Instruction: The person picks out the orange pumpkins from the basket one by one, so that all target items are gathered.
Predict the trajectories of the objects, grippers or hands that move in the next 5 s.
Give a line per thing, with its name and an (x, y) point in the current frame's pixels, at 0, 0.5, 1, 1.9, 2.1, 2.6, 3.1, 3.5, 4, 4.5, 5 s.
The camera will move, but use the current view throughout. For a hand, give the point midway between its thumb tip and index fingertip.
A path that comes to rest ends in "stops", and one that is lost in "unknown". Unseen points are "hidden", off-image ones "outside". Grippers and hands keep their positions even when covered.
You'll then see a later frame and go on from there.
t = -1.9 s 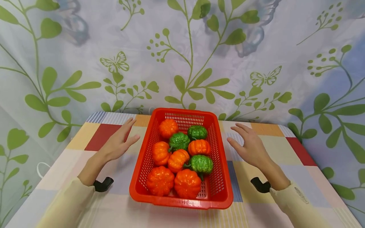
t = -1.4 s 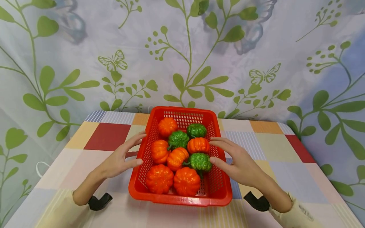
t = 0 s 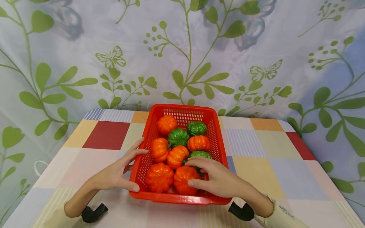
orange toy pumpkin: (186, 180) (186, 181) (186, 181) (186, 181) (187, 181) (186, 180) (190, 176) (200, 169) (207, 166) (223, 164) (230, 162)
right hand: (189, 174) (185, 178) (187, 177) (188, 179) (188, 178) (188, 177) (194, 176) (205, 169) (212, 169) (228, 167) (235, 165)

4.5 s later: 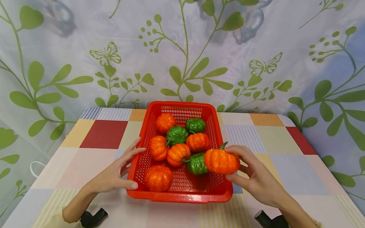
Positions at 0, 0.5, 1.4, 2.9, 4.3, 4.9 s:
orange toy pumpkin: (222, 161) (229, 159) (234, 163) (244, 147) (248, 149) (247, 149)
right hand: (228, 164) (235, 162) (237, 162) (250, 146) (253, 149) (253, 148)

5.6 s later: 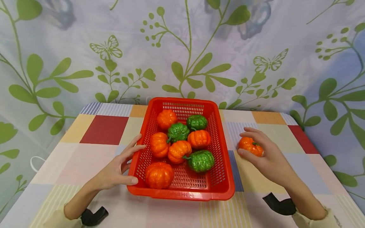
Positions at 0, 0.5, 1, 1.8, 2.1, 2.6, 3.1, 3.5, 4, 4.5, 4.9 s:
right hand: (242, 145) (203, 161) (174, 159) (158, 166) (157, 163) (155, 171) (158, 174) (158, 175) (158, 174) (161, 174) (162, 168)

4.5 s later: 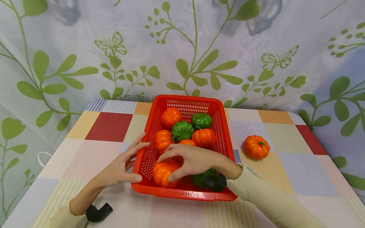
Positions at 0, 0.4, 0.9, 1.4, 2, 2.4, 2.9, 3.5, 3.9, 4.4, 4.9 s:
orange toy pumpkin: (167, 174) (168, 168) (170, 162) (175, 155) (187, 152) (198, 153) (213, 157) (229, 159) (248, 158) (266, 161) (272, 160)
right hand: (165, 173) (166, 167) (169, 159) (177, 152) (188, 149) (202, 151) (214, 156) (233, 157) (252, 153) (274, 158) (283, 162)

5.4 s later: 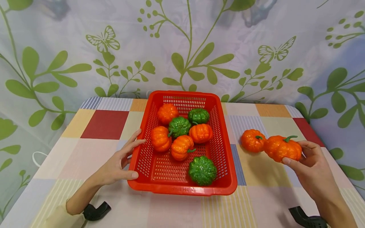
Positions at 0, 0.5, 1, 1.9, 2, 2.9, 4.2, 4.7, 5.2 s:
right hand: (293, 151) (292, 148) (293, 147) (287, 147) (286, 147) (285, 146) (297, 146) (270, 148) (242, 130)

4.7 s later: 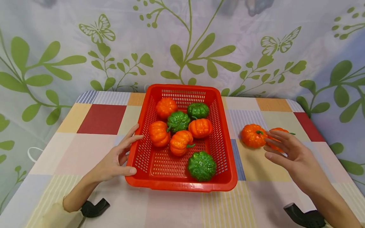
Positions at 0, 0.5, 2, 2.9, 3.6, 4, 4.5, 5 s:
right hand: (271, 144) (243, 126) (179, 135) (179, 143) (180, 145) (179, 140) (177, 136) (178, 132)

